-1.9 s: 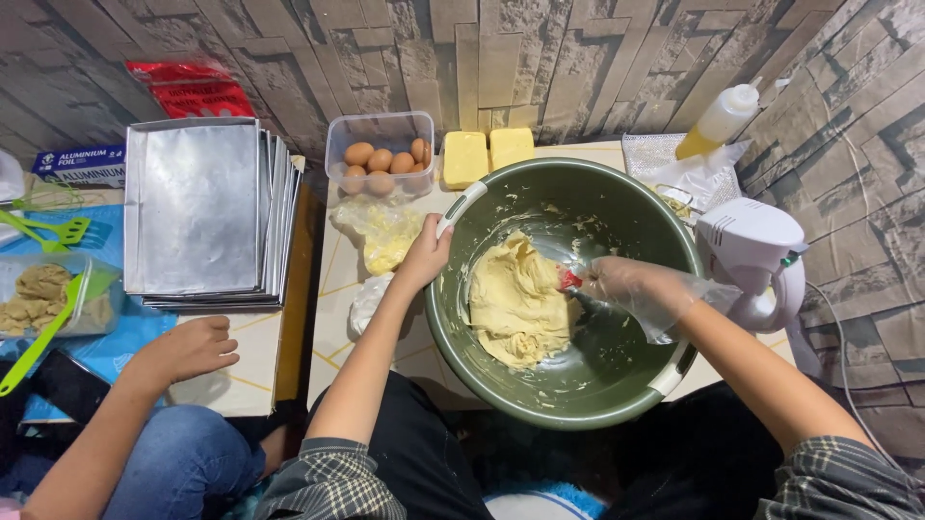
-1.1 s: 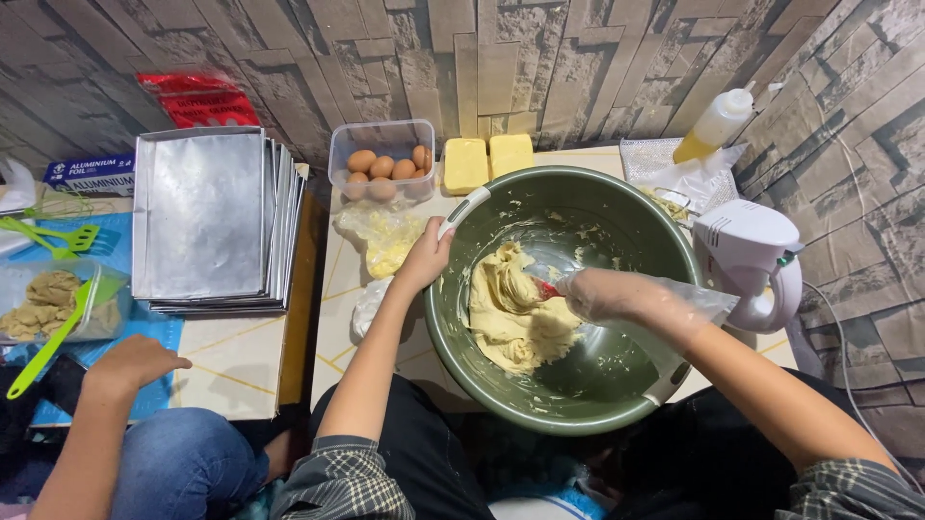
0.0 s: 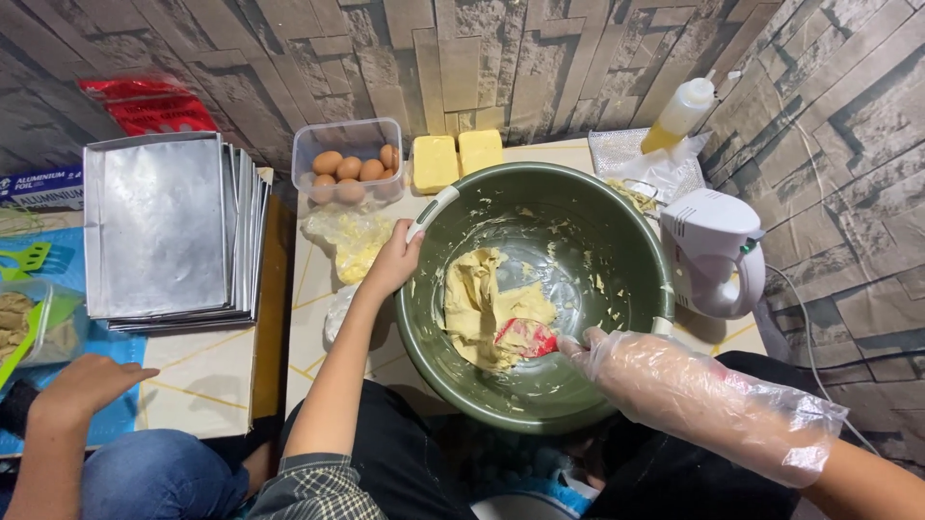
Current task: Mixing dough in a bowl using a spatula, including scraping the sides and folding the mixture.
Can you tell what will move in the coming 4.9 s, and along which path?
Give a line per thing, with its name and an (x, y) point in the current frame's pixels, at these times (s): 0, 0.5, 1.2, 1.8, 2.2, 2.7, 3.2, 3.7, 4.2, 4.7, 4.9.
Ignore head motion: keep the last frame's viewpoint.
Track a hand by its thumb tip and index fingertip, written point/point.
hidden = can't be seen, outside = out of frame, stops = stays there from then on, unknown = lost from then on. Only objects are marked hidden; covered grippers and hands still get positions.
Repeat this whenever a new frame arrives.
red spatula: (541, 339) (551, 358) (549, 323) (538, 330) (587, 280) (551, 266) (569, 282) (509, 289) (506, 300) (522, 336) (548, 272)
right hand: (641, 366)/(562, 337) (654, 390)/(581, 355) (655, 361)/(581, 323) (622, 368)/(605, 375) (639, 300)/(646, 307) (591, 264)/(588, 257) (595, 289)/(585, 282) (534, 297)/(526, 297) (550, 324)/(543, 320) (586, 322)/(569, 322) (608, 302)/(592, 291)

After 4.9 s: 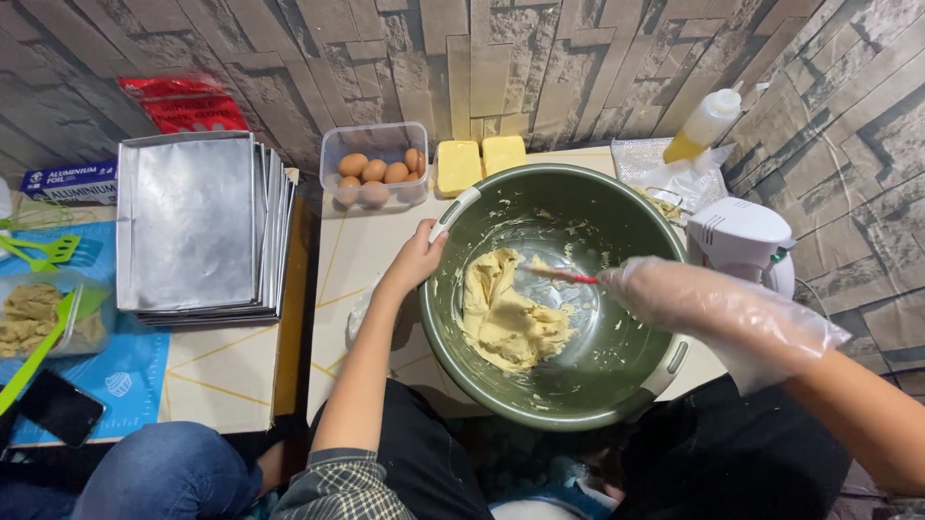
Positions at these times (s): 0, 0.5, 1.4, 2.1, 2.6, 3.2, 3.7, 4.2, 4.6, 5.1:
large green mixing bowl: (555, 296) (558, 294) (555, 293) (554, 322) stops
red spatula: (575, 277) (557, 234) (496, 271) (539, 337) (567, 360) (527, 254) (528, 197) (527, 251) (509, 320) (570, 359)
pale yellow dough: (512, 312) (510, 308) (498, 312) (500, 327) (503, 329) (503, 325) (504, 323) (501, 331) (497, 330) (507, 328)
left hand: (446, 235)/(441, 228) (439, 273)/(422, 274) (439, 238)/(431, 230) (451, 238)/(449, 224) stops
right hand: (637, 308)/(619, 297) (576, 245)/(574, 242) (530, 283)/(535, 294) (595, 359)/(603, 359) (608, 361)/(609, 364) (594, 250)/(574, 250) (515, 244)/(512, 248) (514, 285)/(509, 287) (574, 325)/(564, 328) (626, 367)/(623, 368)

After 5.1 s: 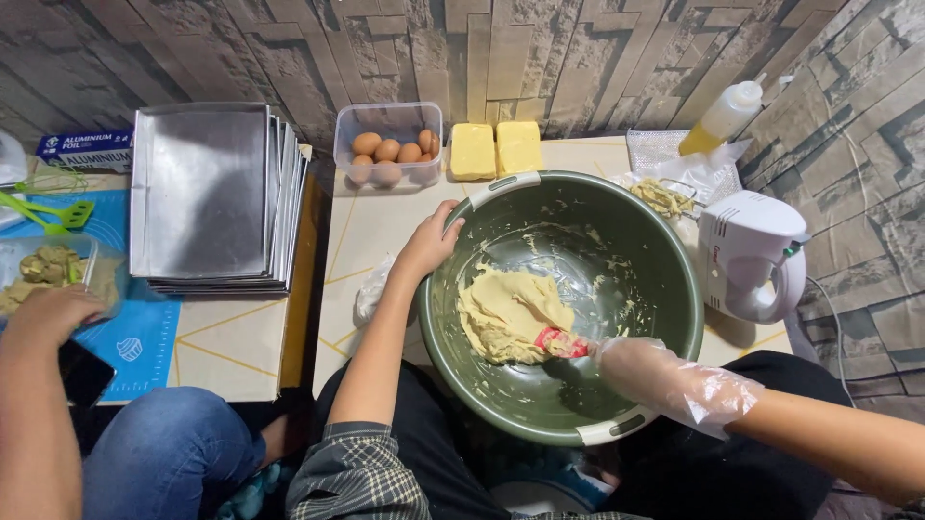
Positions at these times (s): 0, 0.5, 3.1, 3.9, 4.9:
red spatula: (572, 347) (609, 306) (614, 274) (540, 231) (528, 237)
pale yellow dough: (512, 313) (513, 314) (517, 289) stops
left hand: (458, 219)/(457, 205) (454, 244)/(439, 232) (453, 217)/(451, 204) (452, 247)/(441, 214) (452, 248)/(443, 215)
right hand: (628, 356)/(625, 357) (657, 322)/(632, 317) (708, 319)/(657, 299) (564, 237)/(554, 232) (543, 240)/(546, 248)

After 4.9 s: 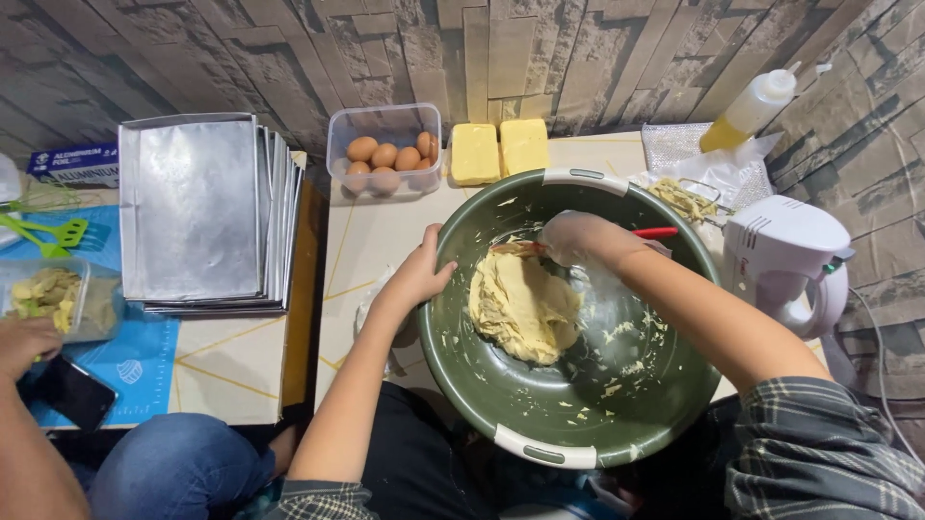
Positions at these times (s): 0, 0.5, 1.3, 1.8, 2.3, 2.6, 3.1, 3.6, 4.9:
red spatula: (538, 247) (533, 234) (501, 294) (574, 325) (639, 273) (612, 273) (572, 275) (525, 295) (538, 343)
pale yellow dough: (522, 305) (525, 301) (513, 315) (528, 314) (533, 313) (530, 311) (530, 311) (522, 327) (513, 331)
left hand: (455, 267)/(444, 231) (455, 262)/(445, 228) (448, 257)/(443, 224) (452, 255)/(455, 217) (453, 258)/(456, 218) (451, 255)/(454, 215) (453, 254)/(456, 214) (457, 255)/(462, 215) (457, 239)/(463, 202)
right hand: (553, 251)/(557, 259) (569, 229)/(572, 227) (540, 300)/(531, 290) (646, 348)/(627, 341) (688, 309)/(689, 297) (642, 286)/(644, 285) (587, 282)/(593, 293) (569, 327)/(573, 330) (580, 370)/(564, 357)

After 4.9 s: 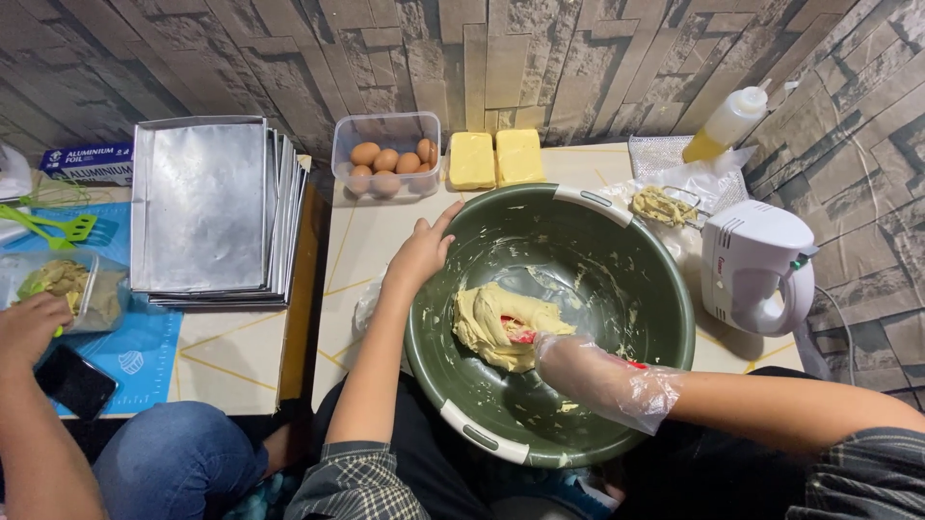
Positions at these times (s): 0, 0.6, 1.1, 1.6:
large green mixing bowl: (549, 324) (552, 309) (547, 305) (551, 302)
red spatula: (526, 337) (550, 313) (558, 288) (501, 295)
left hand: (452, 237)/(458, 202) (450, 233)/(455, 198) (441, 237)/(434, 208) (433, 243)/(425, 234)
right hand: (565, 361)/(551, 350) (609, 329)/(607, 328) (617, 311)/(597, 294) (561, 328)/(534, 310)

